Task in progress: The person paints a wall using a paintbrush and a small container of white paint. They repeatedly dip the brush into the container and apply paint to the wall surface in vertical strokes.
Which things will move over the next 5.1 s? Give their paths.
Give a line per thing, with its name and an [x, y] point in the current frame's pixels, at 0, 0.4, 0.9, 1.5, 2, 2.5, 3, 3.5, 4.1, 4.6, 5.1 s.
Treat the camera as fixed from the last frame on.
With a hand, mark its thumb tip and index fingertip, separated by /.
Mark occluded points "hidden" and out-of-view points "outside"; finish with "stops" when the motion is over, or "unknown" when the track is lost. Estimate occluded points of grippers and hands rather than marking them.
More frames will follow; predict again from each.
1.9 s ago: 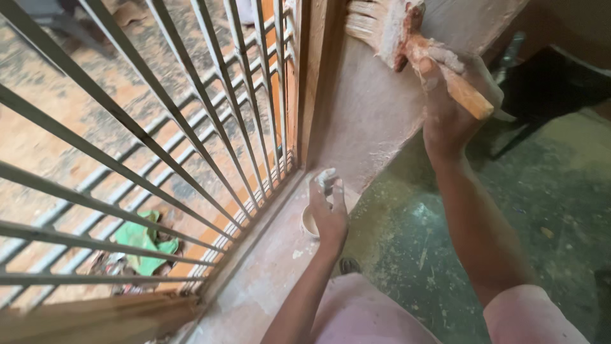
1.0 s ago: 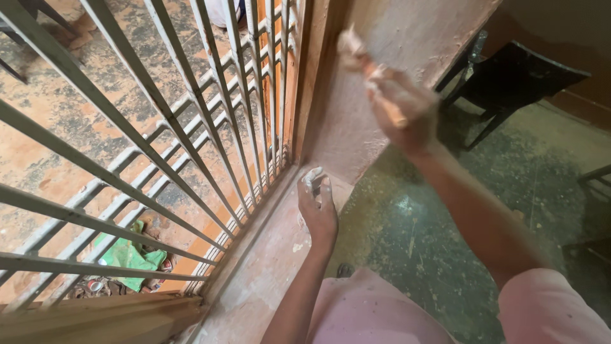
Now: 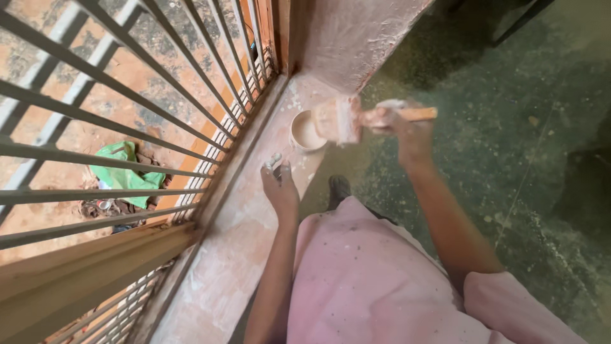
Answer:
wooden-handled paintbrush: [365, 118] [345, 116] [347, 111] [351, 101] [344, 110] [329, 146] [344, 145] [355, 135] [382, 123] [396, 118] [393, 127]
left hand: [284, 162]/[277, 156] [292, 162]/[286, 159] [320, 146]/[313, 144] [324, 148]/[319, 146] [309, 159]/[303, 158] [280, 162]/[278, 162] [278, 168]/[276, 166] [286, 168]/[283, 167] [332, 159]/[330, 160] [337, 150]/[327, 151] [329, 151]/[323, 151]
right hand: [384, 111]/[384, 106] [348, 113]/[348, 112] [346, 112]/[344, 102] [349, 106]/[349, 101] [337, 110]/[343, 109] [335, 165]/[324, 157] [357, 150]/[357, 143] [371, 136]/[372, 130] [397, 123]/[394, 119] [413, 115]/[407, 112] [412, 125]/[406, 122]

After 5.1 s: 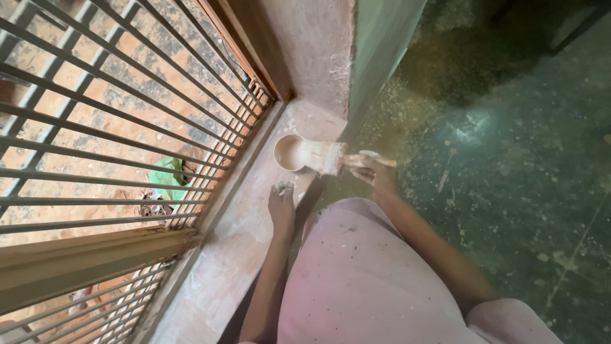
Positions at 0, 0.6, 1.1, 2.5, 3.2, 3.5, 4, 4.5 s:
wooden-handled paintbrush: [347, 160] [345, 166] [340, 161] outside outside outside outside outside
left hand: [289, 186]/[288, 185] [285, 204]/[285, 202] [290, 205]/[291, 205] [424, 47]/[422, 20] outside outside outside outside
right hand: [365, 157]/[361, 153] [361, 169]/[362, 163] [358, 158]/[355, 154] outside outside outside outside outside

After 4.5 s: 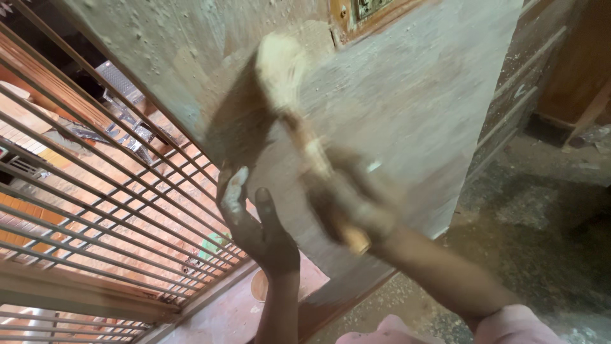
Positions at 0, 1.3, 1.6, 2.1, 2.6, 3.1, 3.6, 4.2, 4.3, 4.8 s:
wooden-handled paintbrush: [300, 132] [357, 130] [278, 166] [425, 66] [276, 144] [274, 113] [374, 79] [280, 142] [357, 75] [130, 131]
left hand: [261, 188]/[241, 169] [250, 209]/[233, 187] [265, 204]/[248, 182] [286, 192]/[263, 175] [269, 187]/[241, 175] [263, 174]/[238, 161] [257, 169]/[230, 153] [242, 155]/[201, 130] [241, 160]/[215, 145] [252, 165]/[202, 149]
right hand: [305, 171]/[307, 166] [362, 155]/[373, 148] [292, 202]/[294, 196] [429, 92]/[438, 88] [270, 178]/[281, 168] [272, 153]/[270, 133] [340, 45]/[353, 40] [210, 123]/[223, 104] [266, 60]/[280, 53] [143, 177]/[112, 143]

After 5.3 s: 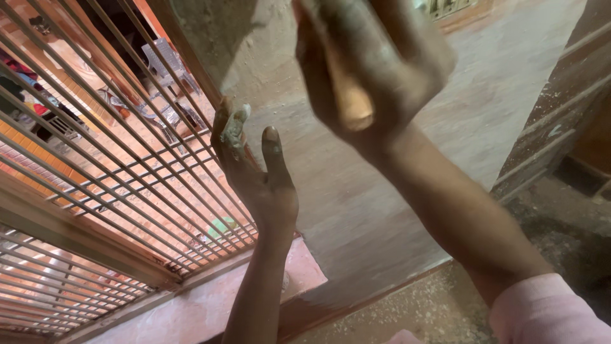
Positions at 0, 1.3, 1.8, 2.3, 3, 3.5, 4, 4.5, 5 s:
wooden-handled paintbrush: [346, 81] hidden [398, 56] [394, 67] [387, 86] [316, 122] [348, 77] [437, 139] outside
left hand: [269, 132]/[231, 105] [287, 124]/[261, 102] [288, 135]/[261, 112] [294, 144]/[271, 124] [259, 163]/[234, 144] [241, 170]/[221, 149] [268, 169]/[253, 149] [324, 179]/[310, 158] [419, 149]/[401, 125]

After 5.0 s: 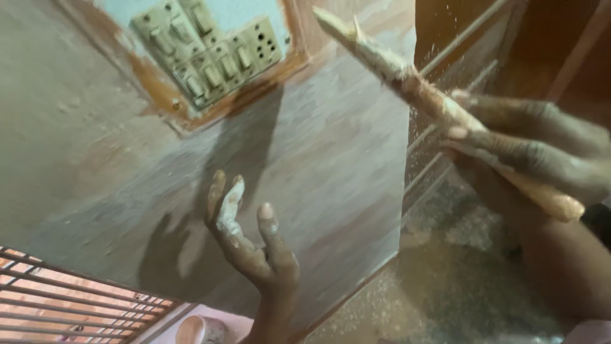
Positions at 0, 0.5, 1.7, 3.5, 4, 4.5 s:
wooden-handled paintbrush: [434, 103] [392, 12] [459, 16] hidden [545, 12] outside
left hand: [264, 207]/[236, 185] [324, 155]/[296, 127] [379, 112]/[353, 94] [419, 75]/[406, 46] [416, 75]/[397, 49] [418, 80]/[400, 59]
right hand: [443, 133]/[447, 128] [400, 42]/[397, 33] [504, 38]/[497, 27] outside [566, 36]/[543, 30] outside

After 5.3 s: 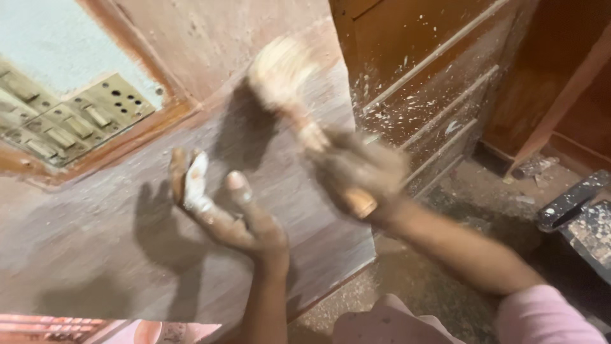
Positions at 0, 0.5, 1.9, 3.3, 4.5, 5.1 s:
wooden-handled paintbrush: [302, 122] [380, 98] [369, 99] [209, 204] [356, 153] [422, 143]
left hand: [231, 178]/[193, 162] [241, 188]/[213, 173] [256, 192]/[230, 177] [188, 235]/[165, 223] [258, 238]/[242, 224] [282, 241]/[263, 231]
right hand: [309, 157]/[319, 155] [375, 116]/[379, 117] [378, 122]/[385, 125] [235, 225]/[243, 226] [358, 173]/[363, 181] [420, 168]/[434, 170]

